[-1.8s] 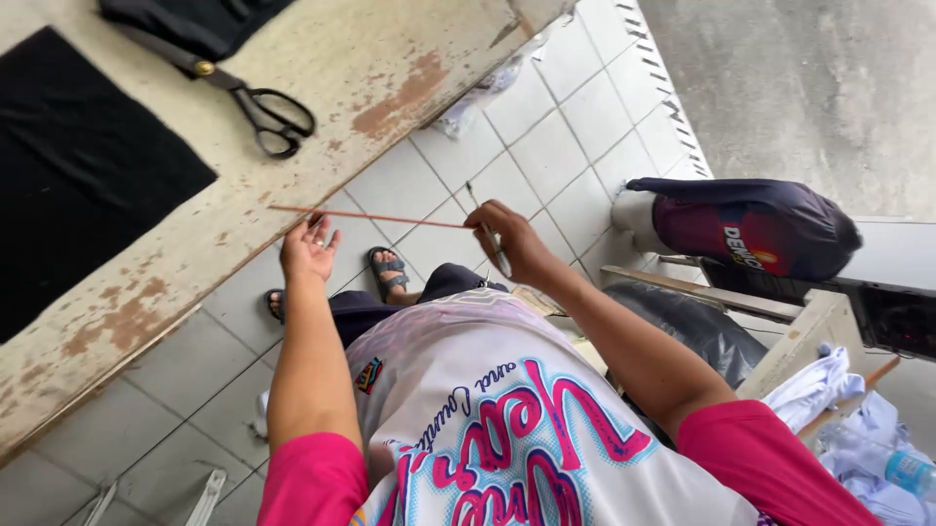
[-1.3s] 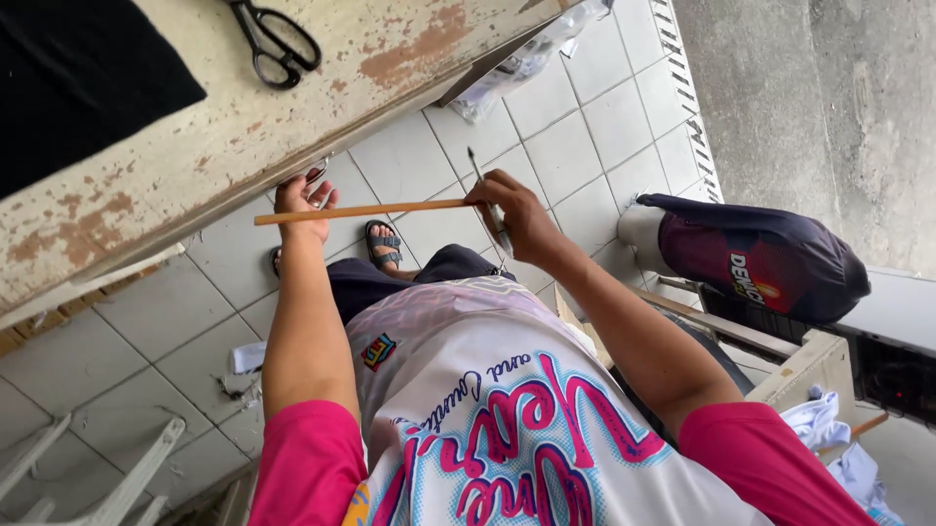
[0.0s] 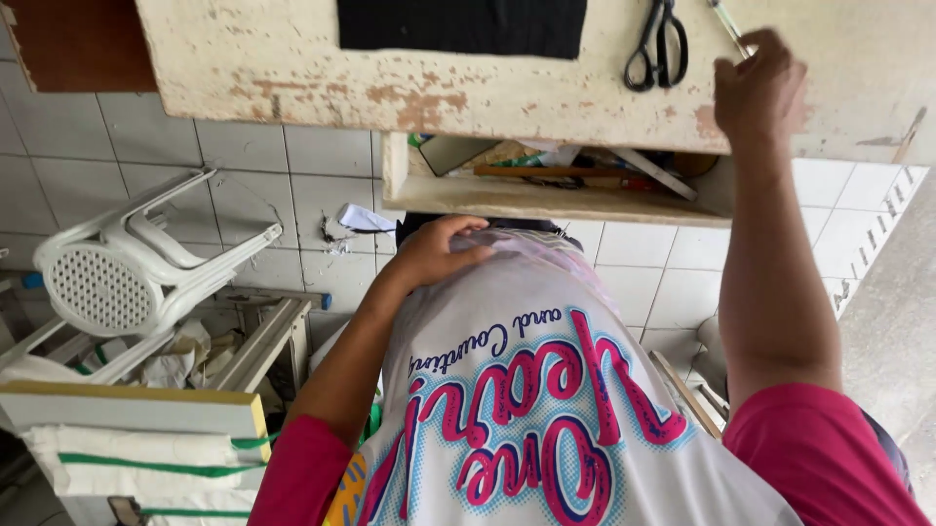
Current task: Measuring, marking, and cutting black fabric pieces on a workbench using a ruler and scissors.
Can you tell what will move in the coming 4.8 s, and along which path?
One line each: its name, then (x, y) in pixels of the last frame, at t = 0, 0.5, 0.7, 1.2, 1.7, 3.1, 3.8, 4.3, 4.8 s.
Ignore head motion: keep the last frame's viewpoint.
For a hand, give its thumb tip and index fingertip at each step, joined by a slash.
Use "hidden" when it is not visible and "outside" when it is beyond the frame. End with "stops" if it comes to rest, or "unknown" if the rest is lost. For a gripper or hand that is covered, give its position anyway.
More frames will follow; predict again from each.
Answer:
wooden ruler: (553, 172) (553, 172) (553, 172) (560, 170) hidden outside stops
white pen: (728, 26) (737, 45) stops
black-handled tailor scissors: (658, 32) (667, 30) (668, 39) (668, 39) (668, 39) (486, 90) (481, 58) (474, 20) outside
left hand: (490, 249)/(487, 222) (473, 36)/outside (468, 56)/(462, 19) (464, 129)/(457, 90) (549, 79)/(546, 4) (452, 23)/outside stops
right hand: (740, 70)/(741, 41) (659, 80)/(678, 54) (607, 139)/(599, 148) (584, 175)/(583, 180) (778, 29)/(791, 56) (465, 143)/(479, 167) (457, 109)/(490, 141) (446, 68)/(483, 105) (448, 26)/(483, 69)

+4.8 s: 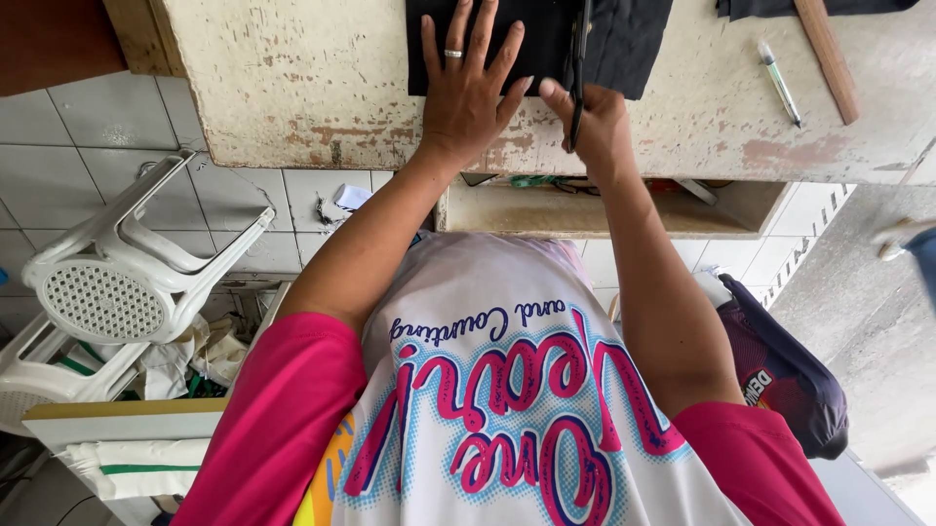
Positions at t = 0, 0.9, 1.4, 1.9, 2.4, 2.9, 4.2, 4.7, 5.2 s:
white pen: (780, 83) (780, 83) (780, 83) (780, 83) (780, 83) (780, 83) (780, 83) (780, 70) (781, 56)
black-handled tailor scissors: (581, 51) (615, 134) (547, 164) (548, 163) (534, 156) (512, 137) (478, 117) (777, 25) (713, 56)
large black fabric panel: (538, 44) (526, 49) (516, 67) (528, 71) (529, 74) (530, 67) (522, 65) stops
thin black fabric scrap: hidden hidden hidden hidden hidden (469, 117) (436, 122) (394, 190) hidden
left hand: (533, 72)/(521, 19) (479, 102)/(490, 52) (487, 140)/(495, 135) (494, 132)/(504, 148) (493, 139)/(503, 152) (495, 141)/(501, 155) (492, 144)/(499, 163) (402, 226)/(397, 222) (520, 215)/(491, 189)
right hand: (539, 83)/(570, 124) (629, 191)/(633, 199) (579, 216)/(592, 224) (568, 219)/(599, 212) (551, 210)/(580, 209) (524, 188)/(562, 182) (481, 155)/(520, 163) (730, 65)/(779, 91) (790, 74)/(793, 57)

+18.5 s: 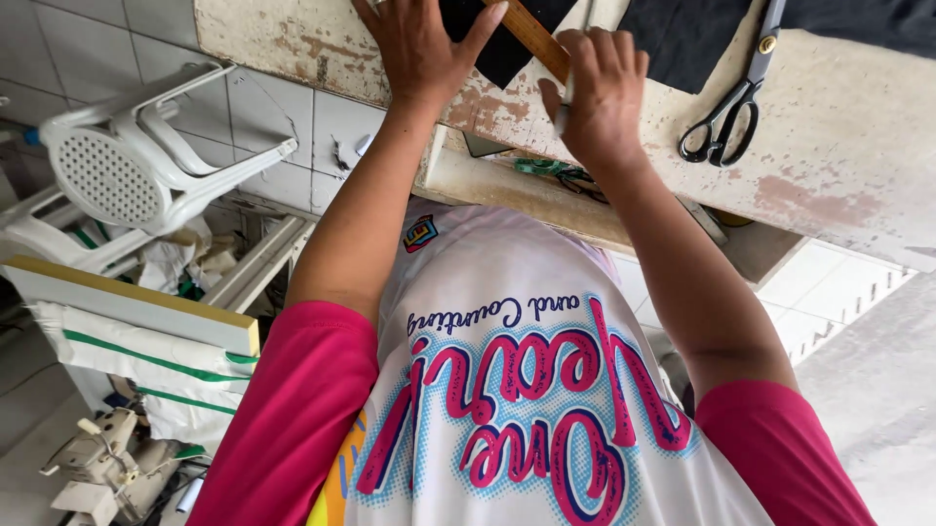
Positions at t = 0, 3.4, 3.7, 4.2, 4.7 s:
wooden ruler: (529, 32) outside stops
white pen: (565, 110) (812, 17) stops
black-handled tailor scissors: (749, 80) (481, 57) (458, 29) outside outside
right hand: (548, 70)/(564, 45) (509, 125)/(558, 133) (490, 109)/(547, 110) (464, 68)/(527, 72) (485, 51)/(530, 70)

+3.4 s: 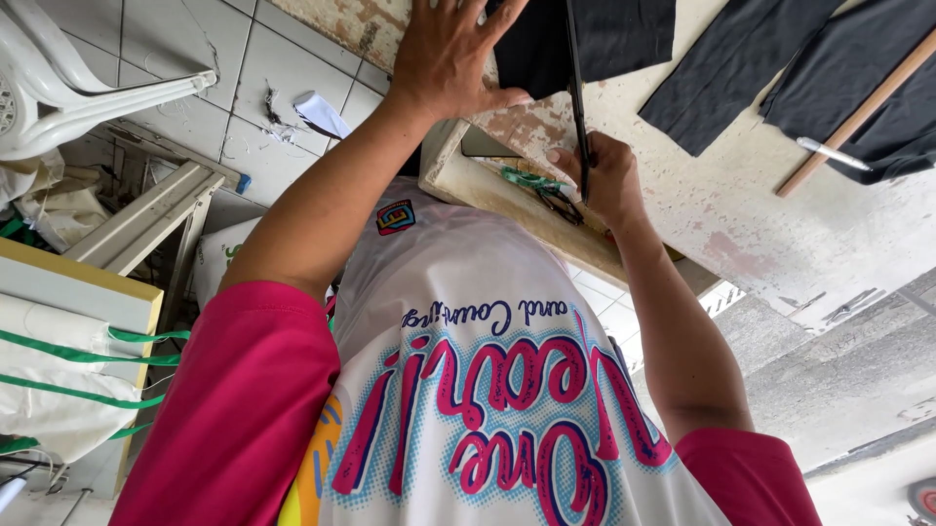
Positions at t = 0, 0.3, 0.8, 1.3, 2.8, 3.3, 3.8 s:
black-handled tailor scissors: (578, 99) (576, 72) (568, 38) (603, 31) (797, 190) stops
large black fabric panel: hidden (594, 34) (597, 21) (620, 13) (676, 39) stops
rectangular black fabric strip: hidden hidden hidden (529, 31) outside outside outside
right hand: (550, 154)/(591, 172) (543, 137)/(593, 151) (535, 93)/(589, 114) (577, 93)/(601, 117) (720, 210)/(752, 205) unknown

